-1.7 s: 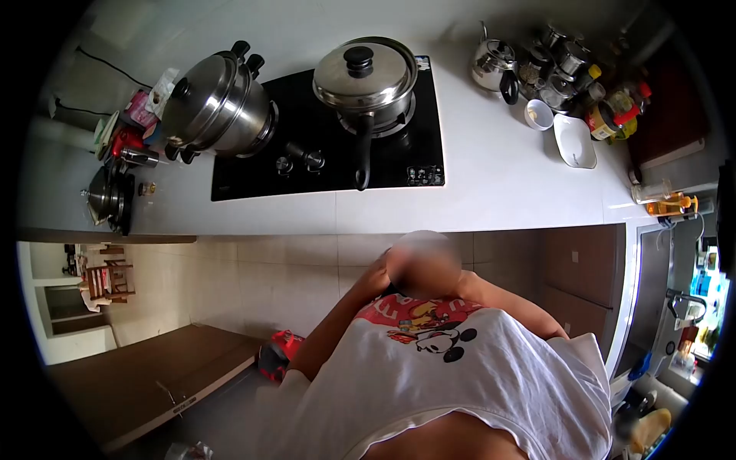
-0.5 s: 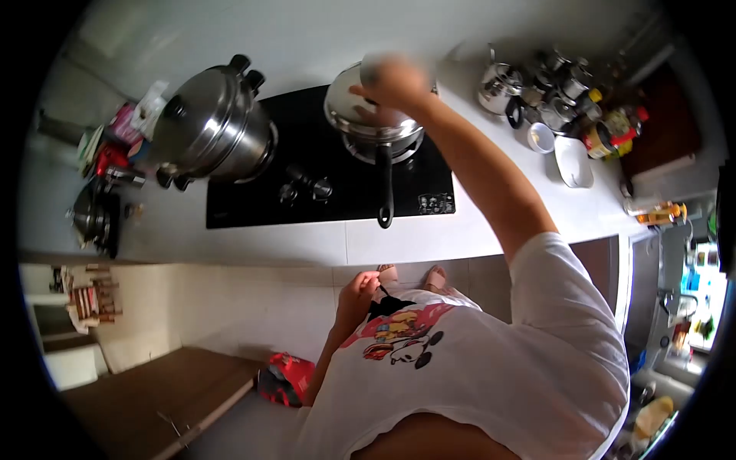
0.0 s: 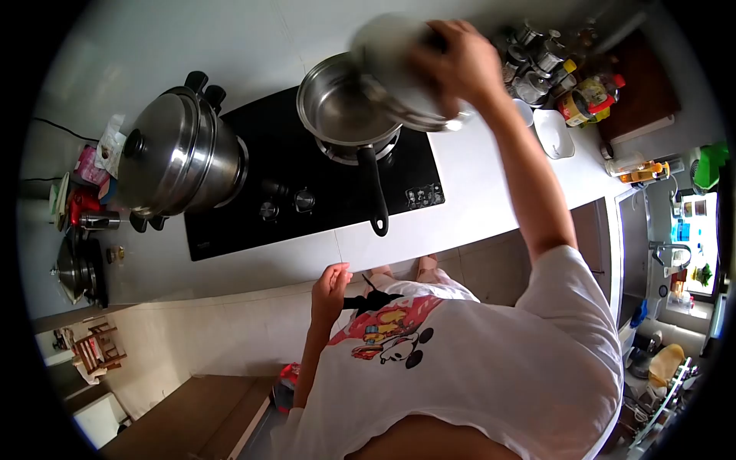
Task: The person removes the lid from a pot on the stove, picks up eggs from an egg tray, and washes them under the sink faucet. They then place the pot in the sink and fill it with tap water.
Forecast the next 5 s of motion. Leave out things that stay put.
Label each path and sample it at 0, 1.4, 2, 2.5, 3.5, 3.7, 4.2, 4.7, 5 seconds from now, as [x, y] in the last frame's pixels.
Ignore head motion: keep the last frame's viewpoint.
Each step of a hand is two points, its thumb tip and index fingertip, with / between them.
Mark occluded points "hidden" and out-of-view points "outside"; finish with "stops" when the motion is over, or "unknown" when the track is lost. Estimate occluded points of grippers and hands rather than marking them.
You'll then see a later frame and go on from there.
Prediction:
steel saucepan lid with black knob: [412, 75] [466, 164] [464, 170] stops
steel saucepan with black handle: [348, 101] [348, 101] [360, 103] [356, 103] [471, 142] [544, 193] [621, 283] [631, 263] [621, 211]
left hand: [345, 273]/[347, 268] [371, 246]/[365, 233] [371, 184]/[381, 186] [382, 174]/[382, 174] [442, 251]/[443, 236] [501, 279]/[501, 265] [598, 319]/[594, 312] [617, 286]/[613, 283] [611, 246]/[608, 242]
right hand: [420, 55]/[430, 34] [468, 161]/[472, 145] [473, 187]/[473, 169] [462, 233]/[457, 219] [477, 275]/[480, 263] [515, 290]/[518, 282] [587, 333]/[587, 328] [604, 315]/[603, 313] [616, 281]/[615, 278]

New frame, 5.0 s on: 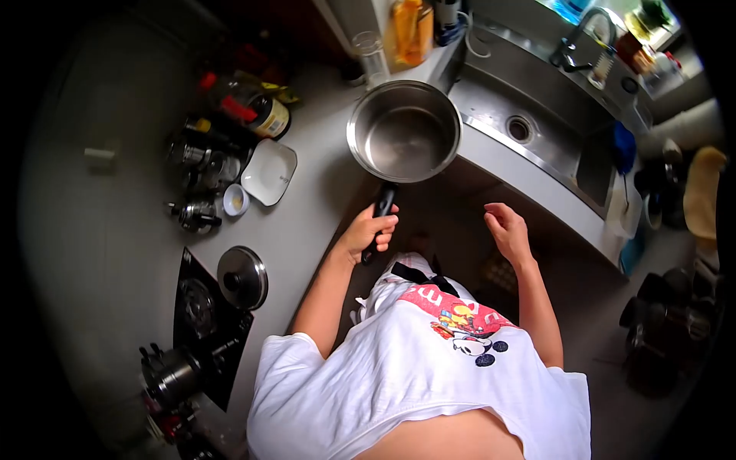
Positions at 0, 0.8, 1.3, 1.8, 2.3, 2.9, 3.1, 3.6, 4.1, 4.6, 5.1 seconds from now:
steel saucepan with black handle: [404, 132] [346, 117] stops
white egg: hidden hidden hidden [495, 274] [495, 274] [495, 277] [495, 271] [494, 265] [498, 259] [499, 262] [510, 280]
white egg: hidden hidden hidden [498, 279] [498, 279] [498, 279] [498, 279] [497, 281] [497, 262] [504, 262] [516, 277]
white egg: hidden hidden hidden [497, 268] [497, 268] [497, 268] [497, 268] [497, 268] [497, 268] [496, 274] [526, 281]
left hand: [395, 218]/[396, 211] [346, 171]/[337, 154] [505, 267]/[514, 251] [488, 275]/[492, 268] [493, 266]/[496, 262] [488, 274]/[497, 273] [491, 274]/[495, 271] [491, 270]/[493, 268] [495, 267]/[499, 261] [507, 263]/[503, 265] [520, 277]/[515, 282]
right hand: [488, 216]/[488, 208] [488, 242]/[487, 240] [484, 308]/[481, 309] [491, 290]/[490, 290] [490, 272]/[491, 275] [492, 274]/[492, 279] [494, 275]/[495, 278] [497, 278]/[495, 284] [496, 267]/[497, 271] [498, 272]/[497, 277] [533, 284]/[529, 273]

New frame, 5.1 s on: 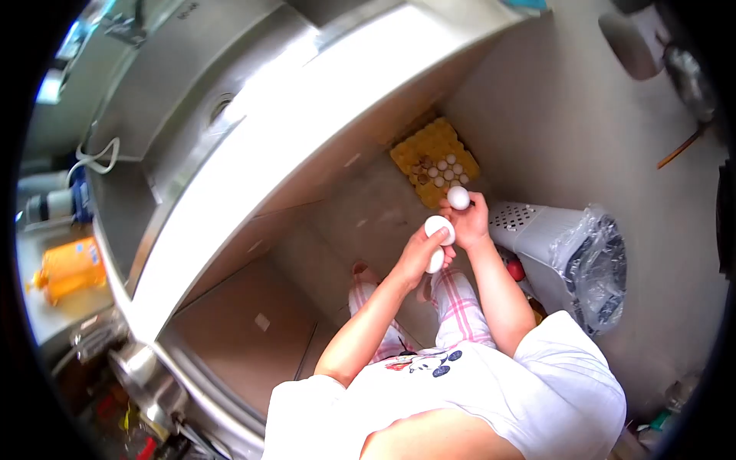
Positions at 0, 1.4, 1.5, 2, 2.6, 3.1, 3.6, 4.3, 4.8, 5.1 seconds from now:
white egg: [434, 260] [45, 159] [48, 147] [63, 107] [86, 104] [92, 103] [92, 91] [110, 68] [145, 39] [151, 41]
white egg: [439, 229] [78, 123] [80, 113] [94, 78] [111, 82] [115, 83] [113, 71] [134, 46] [165, 26] [170, 28]
white egg: [459, 198] hidden hidden hidden [150, 30] [141, 37] [143, 29] [155, 37] [184, 15] [189, 19]
left hand: [442, 227]/[448, 234] [58, 118]/[86, 112] [62, 109]/[89, 104] [79, 69]/[102, 70] [97, 73]/[119, 73] [100, 73]/[122, 74] [98, 64]/[119, 62] [114, 44]/[146, 36] [145, 23]/[182, 6] [151, 26]/[186, 11]
right hand: [470, 191]/[448, 191] outside outside outside [134, 25]/[133, 35] [123, 30]/[129, 34] [116, 28]/[128, 32] [141, 22]/[156, 24] outside/[156, 1] [140, 1]/[153, 4]

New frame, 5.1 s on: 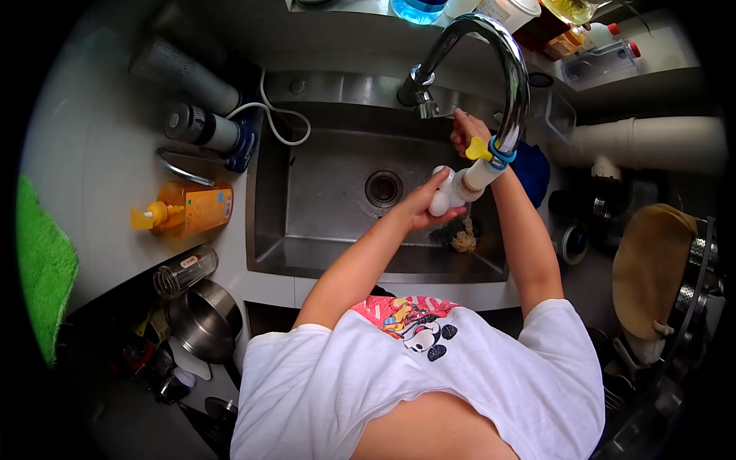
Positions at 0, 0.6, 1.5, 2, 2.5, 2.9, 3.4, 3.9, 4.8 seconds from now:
white egg: [439, 202] [441, 203] [423, 215] [422, 214] [423, 217] [425, 216] [419, 210] [394, 206] [399, 214]
white egg: [444, 176] [445, 175] [437, 186] [444, 185] [442, 190] [440, 192] [429, 183] [398, 177] [402, 186]
white egg: [457, 195] [458, 197] [441, 209] [440, 209] [444, 215] [445, 213] [442, 203] [442, 186] [440, 190]
left hand: [443, 167]/[460, 184] [444, 163]/[463, 184] [423, 173]/[442, 190] [424, 173]/[444, 189] [429, 176]/[446, 190] [428, 175]/[445, 186] [416, 169]/[439, 183] [378, 164]/[414, 176] [384, 173]/[418, 187]
right hand: [456, 108]/[455, 125] [463, 122]/[456, 132] [432, 180]/[426, 176] [437, 175]/[431, 173] [435, 178]/[428, 177] [432, 185]/[429, 182] [446, 178]/[433, 172] [449, 176]/[435, 167] [437, 176]/[434, 171]

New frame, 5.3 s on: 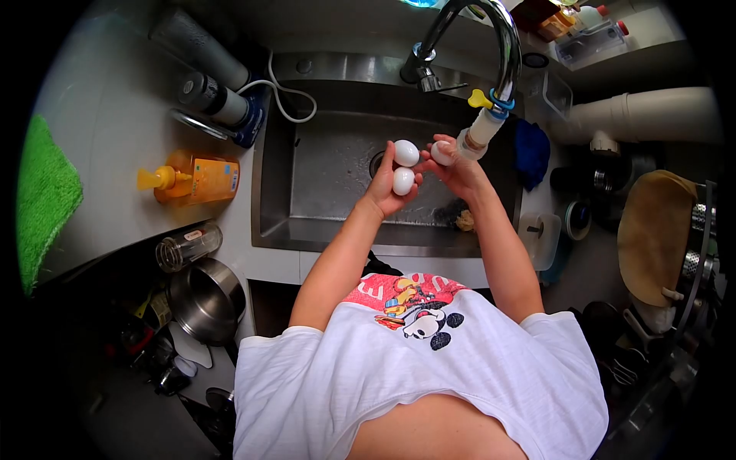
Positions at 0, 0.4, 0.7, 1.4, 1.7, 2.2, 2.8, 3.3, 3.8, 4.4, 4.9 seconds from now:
white egg: [403, 181] [402, 180] [405, 179] [435, 159] [447, 156] [422, 173] [406, 183] stops
white egg: [405, 153] [403, 152] [407, 152] [428, 134] [441, 130] [411, 149] [398, 158] stops
white egg: [443, 153] [441, 153] [442, 158] [450, 170] [453, 172] [454, 157] [441, 166] [439, 161] [436, 156] [439, 163] [441, 162]
left hand: [386, 140]/[418, 156] [386, 140]/[413, 157] [390, 138]/[417, 157] [410, 124]/[436, 133] [421, 122]/[450, 129] [396, 137]/[418, 147] [382, 146]/[406, 159] stops
right hand: [445, 135]/[439, 140] [445, 137]/[436, 138] [443, 142]/[434, 143] [447, 150]/[441, 150] [449, 155]/[443, 152] [445, 156]/[445, 148] [436, 151]/[433, 151] [437, 146]/[435, 149] stops

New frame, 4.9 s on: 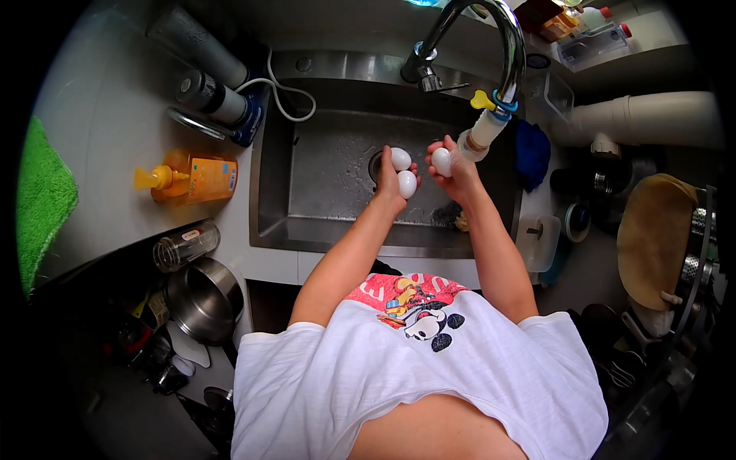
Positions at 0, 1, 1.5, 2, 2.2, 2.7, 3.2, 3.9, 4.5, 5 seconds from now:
white egg: [406, 184] [407, 185] [408, 184] [413, 184] [416, 182] [445, 180] [485, 173] [417, 171] [411, 187] [401, 190]
white egg: [399, 159] [400, 159] [402, 160] [407, 158] [409, 157] [441, 147] [450, 161] [390, 152] [396, 154] [401, 158]
white egg: [442, 162] [438, 159] [435, 161] [439, 160] [444, 170] [460, 196] [508, 179] [448, 176] hidden hidden
curved chrome faucet spout with filter: [512, 33] [512, 33] [512, 33] [512, 33] [512, 33] [512, 33] [508, 34] [446, 35] stops
left hand: [384, 146]/[406, 158] [384, 146]/[407, 160] [387, 147]/[410, 158] [392, 146]/[414, 156] [394, 143]/[416, 154] [434, 135]/[448, 144] [458, 144]/[455, 142] [393, 132]/[394, 123] [391, 132]/[402, 133] [399, 140]/[408, 141]
right hand: [440, 142]/[431, 146] [441, 137]/[434, 148] [433, 143]/[430, 148] [444, 139]/[433, 147] [439, 148]/[433, 157] [449, 170]/[442, 180] [486, 185]/[488, 153] [425, 189]/[421, 125] [402, 160]/[395, 164] [394, 160]/[384, 162]

